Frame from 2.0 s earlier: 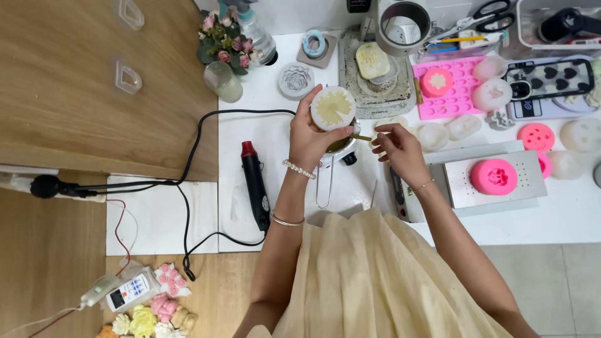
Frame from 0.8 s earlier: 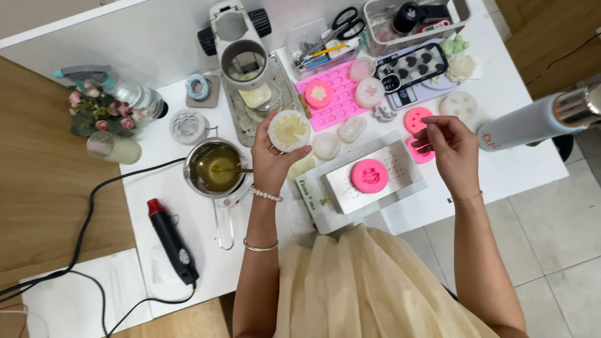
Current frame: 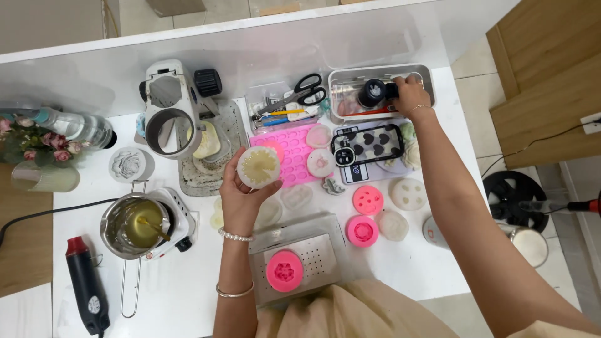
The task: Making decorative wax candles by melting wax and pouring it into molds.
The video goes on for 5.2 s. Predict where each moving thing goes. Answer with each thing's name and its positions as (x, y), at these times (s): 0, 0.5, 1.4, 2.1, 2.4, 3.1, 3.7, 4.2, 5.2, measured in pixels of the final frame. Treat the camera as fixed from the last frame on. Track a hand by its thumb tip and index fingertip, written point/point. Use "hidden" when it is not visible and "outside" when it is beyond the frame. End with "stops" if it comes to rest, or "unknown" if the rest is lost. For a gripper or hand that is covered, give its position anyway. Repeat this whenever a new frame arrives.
round white silicone flower mold with wax: (258, 167) (276, 162) (234, 196) (196, 220) (204, 217) (222, 207) stops
dark cordless handheld blower: (381, 92) (387, 90) (301, 187) (254, 235) (266, 235) (292, 208) (301, 217) (313, 211) (302, 215)
left hand: (279, 183)/(245, 150) (296, 179)/(265, 144) (253, 221)/(223, 173) (210, 248)/(187, 195) (220, 244)/(197, 191) (236, 233)/(214, 184) stops
right hand: (396, 100)/(395, 78) (393, 108)/(394, 82) (320, 175)/(279, 173) (280, 247)/(256, 235) (277, 255)/(265, 218) (299, 231)/(300, 207) (311, 237)/(292, 212) (313, 225)/(302, 204) (309, 229)/(297, 206)

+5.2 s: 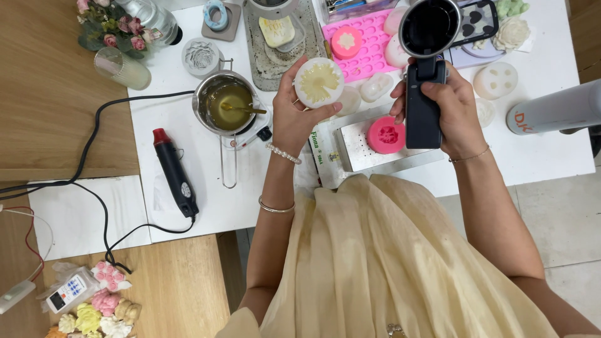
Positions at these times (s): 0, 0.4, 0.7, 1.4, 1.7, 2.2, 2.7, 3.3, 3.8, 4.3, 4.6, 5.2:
round white silicone flower mold with wax: (319, 83) (325, 84) (331, 85) stops
dark cordless handheld blower: (426, 66) (405, 65) (390, 58) (372, 55) (366, 54) (364, 54) (361, 55) (360, 53) stops
left hand: (339, 107)/(306, 59) (344, 108)/(313, 60) (349, 109)/(319, 59) stops
right hand: (428, 86)/(412, 65) (407, 96)/(419, 59) (413, 87)/(417, 48) (403, 84)/(395, 45) (397, 80)/(390, 40) (395, 78)/(388, 41) (393, 81)/(385, 41) (391, 81)/(384, 42) (391, 80)/(385, 40) (394, 78)/(383, 38) stops

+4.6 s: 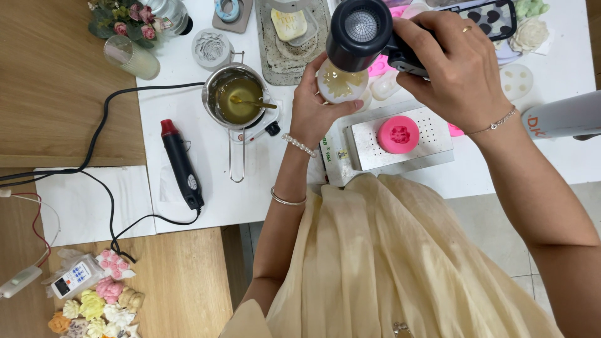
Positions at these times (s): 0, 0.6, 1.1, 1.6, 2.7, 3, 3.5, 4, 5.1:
round white silicone flower mold with wax: (343, 82) (341, 81) (339, 83) (340, 82) (340, 70) (343, 69) (347, 70) (352, 68) (376, 80)
dark cordless handheld blower: (374, 41) (373, 42) (370, 46) (373, 45) (385, 34) (389, 32) (392, 32) (408, 30) (493, 41)
left hand: (361, 103)/(331, 53) (360, 102)/(328, 54) (358, 103)/(327, 54) (360, 102)/(327, 53) (359, 93)/(328, 41) (362, 92)/(331, 40) (367, 93)/(336, 41) (371, 94)/(340, 39) (394, 115)/(367, 49)
right hand: (409, 72)/(401, 29) (409, 72)/(401, 27) (402, 74)/(397, 31) (408, 73)/(401, 31) (419, 62)/(417, 20) (425, 59)/(422, 17) (429, 57)/(426, 18) (435, 62)/(442, 18) (512, 75)/(522, 40)

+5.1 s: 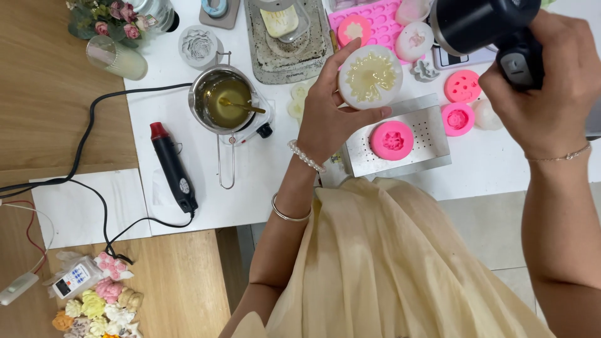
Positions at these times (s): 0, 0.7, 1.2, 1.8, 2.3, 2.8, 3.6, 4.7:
round white silicone flower mold with wax: (370, 77) (369, 79) (371, 77) (389, 86) (387, 84) (369, 80) (273, 112) (244, 118)
dark cordless handheld blower: (496, 33) (519, 34) (543, 75) (517, 133) (487, 133) (516, 40) (474, 163) (473, 167)
left hand: (389, 114)/(359, 43) (388, 115)/(357, 45) (391, 113)/(360, 42) (411, 127)/(374, 48) (413, 119)/(370, 48) (391, 114)/(353, 45) (292, 144)/(259, 81) (266, 145)/(228, 89)
right hand: (517, 69)/(527, 33) (523, 73)/(544, 40) (526, 119)/(556, 95) (499, 152)/(518, 140) (480, 158)/(493, 143) (514, 88)/(535, 64) (459, 171)/(473, 166) (460, 166)/(476, 161)

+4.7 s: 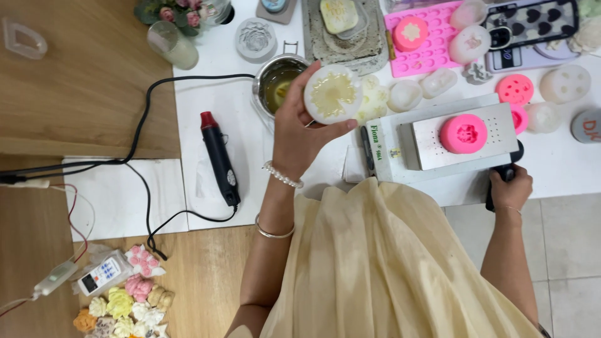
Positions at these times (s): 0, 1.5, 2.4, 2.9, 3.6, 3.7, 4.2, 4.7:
round white silicone flower mold with wax: (333, 95) (251, 92) (247, 90) (271, 87) (257, 88) (255, 89) (244, 91) (267, 87)
dark cordless handheld blower: (504, 173) (475, 175) stops
long gold spoon: hidden (306, 87) (316, 71) (291, 61) (320, 77) (316, 81) (311, 86) (289, 63)
left hand: (354, 124)/(320, 65) (269, 112)/(238, 72) (266, 108)/(235, 71) (288, 106)/(260, 65) (275, 107)/(243, 70) (274, 107)/(242, 70) (264, 107)/(230, 74) (286, 103)/(256, 66)
right hand: (493, 171)/(509, 167) (329, 75)/(324, 80) (362, 49)/(348, 63) (333, 48)/(323, 55) (352, 64)/(342, 71) (346, 68)/(337, 75) (347, 67)/(336, 78) (329, 50)/(320, 58)

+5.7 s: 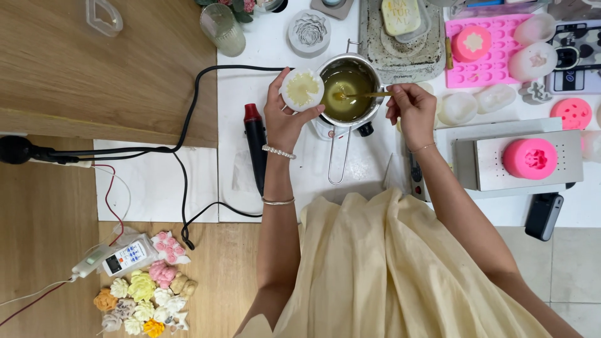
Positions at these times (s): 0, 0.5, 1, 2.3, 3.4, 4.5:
round white silicone flower mold with wax: (302, 89) (306, 87) (333, 86) (309, 88) (320, 93) (330, 97)
long gold spoon: (368, 95) (381, 83) (372, 75) (382, 74) (377, 90) (387, 80)
left hand: (322, 109)/(289, 70) (325, 106)/(293, 66) (350, 107)/(324, 62) (328, 108)/(297, 67) (338, 114)/(310, 71) (347, 118)/(322, 75)
right hand: (396, 87)/(388, 89) (422, 74)/(411, 77) (410, 74)/(401, 73) (428, 63)/(416, 68) (412, 85)/(401, 87) (442, 66)/(421, 74)

